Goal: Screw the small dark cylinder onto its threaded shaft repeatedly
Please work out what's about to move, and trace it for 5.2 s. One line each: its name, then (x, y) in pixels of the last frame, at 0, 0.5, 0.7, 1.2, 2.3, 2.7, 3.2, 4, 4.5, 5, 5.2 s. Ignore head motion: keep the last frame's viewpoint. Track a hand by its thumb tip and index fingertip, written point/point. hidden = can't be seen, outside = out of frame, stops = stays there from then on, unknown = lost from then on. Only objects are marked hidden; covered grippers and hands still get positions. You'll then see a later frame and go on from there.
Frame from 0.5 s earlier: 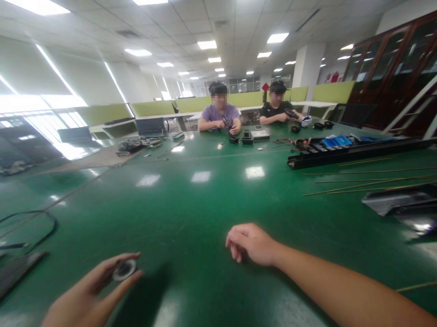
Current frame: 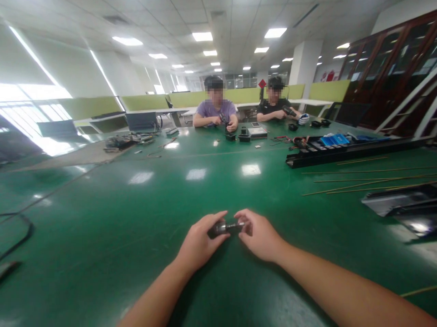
dark cylinder with threaded shaft: (226, 229) (228, 234) (228, 235) (229, 237) (226, 235) (226, 235) (225, 234) (223, 233) (221, 231) stops
left hand: (226, 234)/(228, 216) (226, 240)/(227, 230) (226, 240)/(227, 231) (229, 241)/(231, 234) (225, 239)/(228, 231) (226, 239)/(228, 231) (224, 238)/(227, 230) (222, 237)/(224, 228) (220, 236)/(222, 227) stops
right hand: (242, 234)/(235, 220) (241, 239)/(234, 231) (239, 241)/(233, 232) (236, 241)/(233, 239) (236, 239)/(235, 237) (236, 239)/(235, 237) (236, 237)/(235, 236) (238, 236)/(237, 233) stops

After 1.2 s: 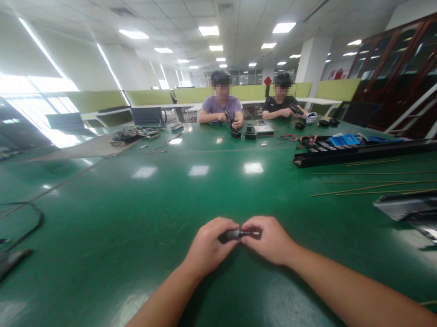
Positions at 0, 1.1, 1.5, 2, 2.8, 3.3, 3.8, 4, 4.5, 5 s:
dark cylinder with threaded shaft: (237, 234) (234, 232) (234, 232) (232, 231) (231, 230) (228, 228) (227, 227) (226, 226) (226, 226) (222, 220)
left hand: (236, 238)/(239, 231) (233, 236)/(236, 228) (233, 236)/(236, 228) (232, 235)/(235, 227) (230, 234)/(232, 225) (227, 233)/(230, 224) (226, 232)/(228, 222) (226, 231)/(228, 222) (225, 231)/(227, 221) (222, 225)/(220, 216)
right hand: (244, 239)/(240, 236) (243, 236)/(242, 234) (243, 236)/(242, 235) (244, 234)/(242, 233) (246, 233)/(244, 230) (246, 232)/(245, 229) (247, 232)/(245, 229) (247, 231)/(246, 229) (247, 231)/(246, 229) (247, 225)/(247, 226)

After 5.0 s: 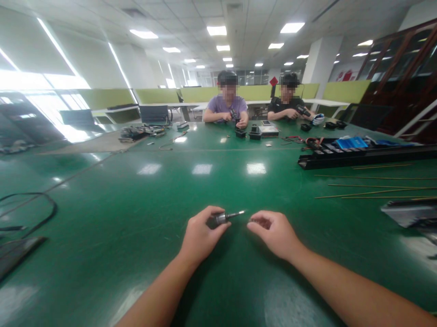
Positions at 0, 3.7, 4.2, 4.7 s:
right hand: (249, 223)/(250, 224) (241, 244)/(239, 243) (241, 246)/(239, 243) (245, 242)/(236, 226)

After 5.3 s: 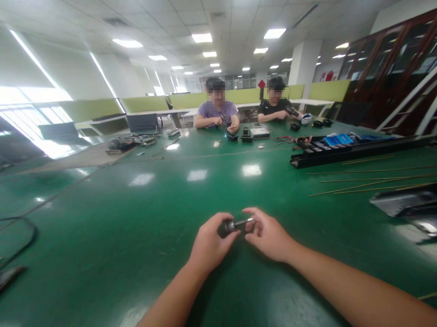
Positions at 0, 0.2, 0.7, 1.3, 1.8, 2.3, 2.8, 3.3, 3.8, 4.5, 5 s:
dark cylinder with threaded shaft: (234, 226) (237, 229) (239, 230) (240, 233) (239, 234) (239, 233) (237, 232) (236, 231) (235, 230) stops
left hand: (235, 232)/(233, 222) (235, 233)/(236, 223) (237, 235)/(239, 227) (238, 236)/(241, 229) (240, 238)/(242, 230) (238, 238)/(240, 230) (236, 236)/(239, 227) (235, 234)/(238, 227) (235, 234)/(237, 226) stops
right hand: (248, 237)/(242, 213) (250, 237)/(243, 217) (247, 237)/(241, 226) (246, 237)/(241, 232) (246, 238)/(242, 236) (246, 239)/(243, 236) (246, 235)/(244, 234) (245, 233)/(244, 232) (246, 233)/(245, 230) stops

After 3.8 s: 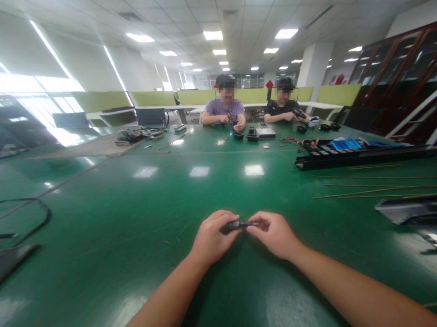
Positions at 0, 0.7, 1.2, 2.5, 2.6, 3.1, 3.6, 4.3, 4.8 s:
dark cylinder with threaded shaft: (238, 224) (238, 224) (236, 223) (234, 222) (234, 222) (233, 221) stops
left hand: (238, 229)/(241, 221) (238, 227)/(240, 220) (237, 227)/(239, 219) (234, 225)/(236, 217) (234, 225)/(236, 217) (233, 225)/(235, 217) stops

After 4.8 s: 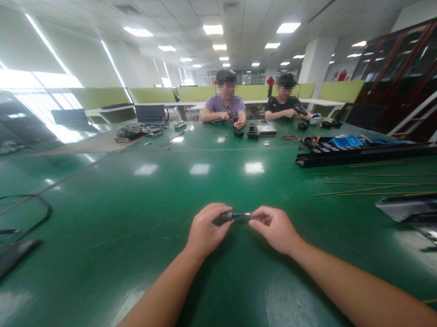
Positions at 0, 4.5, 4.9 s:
dark cylinder with threaded shaft: hidden (159, 237) (237, 223)
left hand: (230, 220)/(232, 212) (177, 243)/(166, 230) (240, 230)/(243, 216)
right hand: (250, 222)/(251, 221) (246, 249)/(237, 240) (254, 228)/(246, 209)

